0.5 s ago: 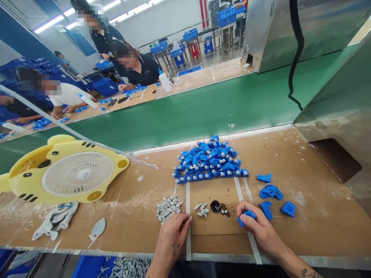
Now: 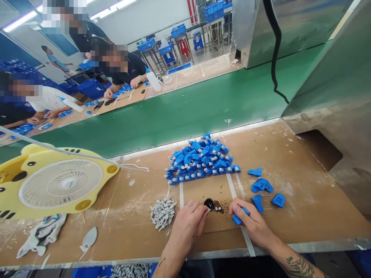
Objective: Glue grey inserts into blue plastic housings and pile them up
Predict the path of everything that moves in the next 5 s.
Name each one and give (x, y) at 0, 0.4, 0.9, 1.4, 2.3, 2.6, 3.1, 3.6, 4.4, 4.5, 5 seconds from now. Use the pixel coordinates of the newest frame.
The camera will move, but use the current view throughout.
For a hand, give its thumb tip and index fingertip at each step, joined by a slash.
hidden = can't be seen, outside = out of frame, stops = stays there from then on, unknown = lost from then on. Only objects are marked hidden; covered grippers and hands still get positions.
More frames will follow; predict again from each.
blue plastic housing: (241, 215) (241, 217) (233, 204) (229, 207) (175, 181) hidden hidden hidden hidden hidden hidden
blue plastic housing: (259, 186) (259, 186) (259, 186) (259, 186) (259, 186) (259, 186) (261, 184) (251, 190) (244, 203) (242, 202) (228, 201)
small grey insert: (208, 210) (209, 208) (218, 210) (221, 213) hidden hidden hidden hidden hidden hidden hidden
small grey insert: hidden hidden hidden hidden hidden hidden hidden (203, 213) (208, 208) (210, 206) (219, 208)
left hand: (205, 207)/(209, 213) (206, 206)/(209, 213) (212, 212)/(215, 215) (216, 215)/(223, 217) (168, 175)/(172, 177) (152, 193)/(158, 194) (164, 196)/(169, 198) (200, 213)/(207, 208) (205, 205)/(209, 211) (206, 205)/(210, 210) (216, 208)/(221, 210)
right hand: (231, 204)/(230, 218) (233, 204)/(230, 219) (229, 189)/(227, 204) (220, 193)/(224, 206) (262, 185)/(262, 185) (254, 186)/(249, 181) (258, 186)/(254, 182) (253, 195)/(248, 188) (240, 196)/(238, 207) (234, 193)/(233, 200) (225, 192)/(222, 203)

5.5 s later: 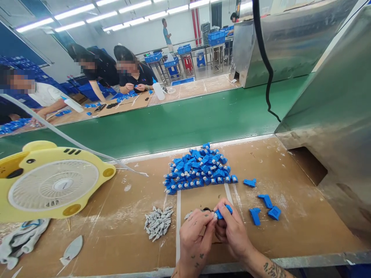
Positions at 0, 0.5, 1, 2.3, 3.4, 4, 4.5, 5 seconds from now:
blue plastic housing: (224, 212) (172, 189) hidden hidden hidden hidden hidden hidden
blue plastic housing: (250, 183) (250, 183) (251, 184) (238, 210) (229, 214) (229, 216) (172, 189) (173, 184)
small grey insert: hidden hidden hidden (191, 216) (215, 219) (220, 221) hidden hidden
left hand: (213, 215)/(219, 220) (167, 184)/(171, 187) (156, 196)/(162, 194) (185, 216)/(192, 217) (210, 220)/(214, 223) (215, 223)/(222, 224) (165, 188)/(170, 191) (170, 179)/(174, 185)
right hand: (218, 201)/(219, 216) (255, 185)/(255, 191) (248, 186)/(242, 182) (232, 203)/(231, 205) (225, 200)/(224, 214) (219, 203)/(223, 218) (244, 197)/(244, 198) (255, 195)/(257, 202)

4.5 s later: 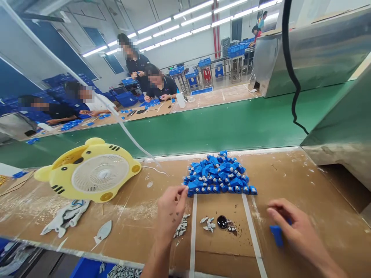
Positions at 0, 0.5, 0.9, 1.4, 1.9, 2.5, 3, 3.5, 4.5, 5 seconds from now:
blue plastic housing: (290, 216) (290, 216) (290, 216) (287, 208) (278, 215) (259, 232) (253, 220) (243, 221) (186, 171) (184, 172)
small grey insert: hidden hidden hidden hidden (216, 226) (219, 218) (232, 225) (234, 226) hidden hidden
left hand: (185, 188)/(189, 191) (189, 181)/(191, 187) (168, 202)/(172, 202) (182, 205)/(185, 207) (216, 226)/(220, 226) (218, 215)/(219, 222) (226, 225)/(229, 227) (230, 227)/(237, 231) (182, 169)/(184, 173) (172, 192)/(174, 196)
right hand: (264, 209)/(264, 211) (277, 209)/(279, 217) (271, 208)/(271, 210) (276, 203)/(276, 207) (268, 207)/(263, 211) (246, 222)/(248, 237) (245, 207)/(245, 222) (236, 208)/(238, 224) unknown

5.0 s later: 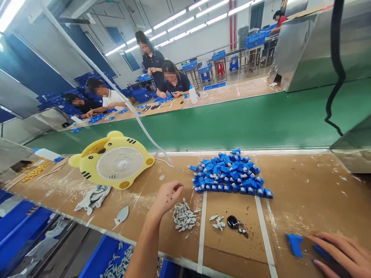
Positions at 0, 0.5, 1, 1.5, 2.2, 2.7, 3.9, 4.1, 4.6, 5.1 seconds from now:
blue plastic housing: (322, 251) (306, 248) (288, 244) (276, 257) (274, 254) (274, 257) (271, 237) (267, 232) (259, 232) (236, 202)
small grey insert: hidden hidden (221, 219) (229, 233) (220, 232) (222, 241) (239, 227) (249, 234) (251, 234) (228, 202)
left hand: (182, 186)/(184, 190) (185, 193)/(189, 195) (218, 217)/(220, 223) (227, 231)/(229, 237) (216, 231)/(218, 238) (220, 240)/(227, 241) (234, 225)/(237, 231) (241, 231)/(246, 237) (243, 233)/(250, 239) (223, 201)/(226, 207)

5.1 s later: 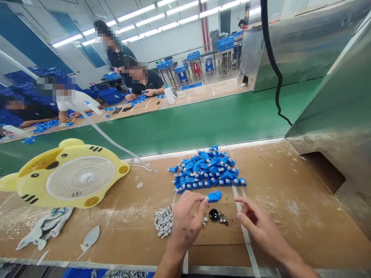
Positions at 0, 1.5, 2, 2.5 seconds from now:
blue plastic housing: hidden (263, 223) (261, 221) (250, 222)
small grey insert: hidden hidden (181, 216) (213, 217)
left hand: (202, 198)/(205, 203) (161, 216)/(167, 216) (181, 215)/(184, 214) (209, 215)/(214, 222)
right hand: (237, 212)/(231, 206) (254, 219)/(253, 225) (253, 213)/(251, 223) (240, 213)/(242, 229)

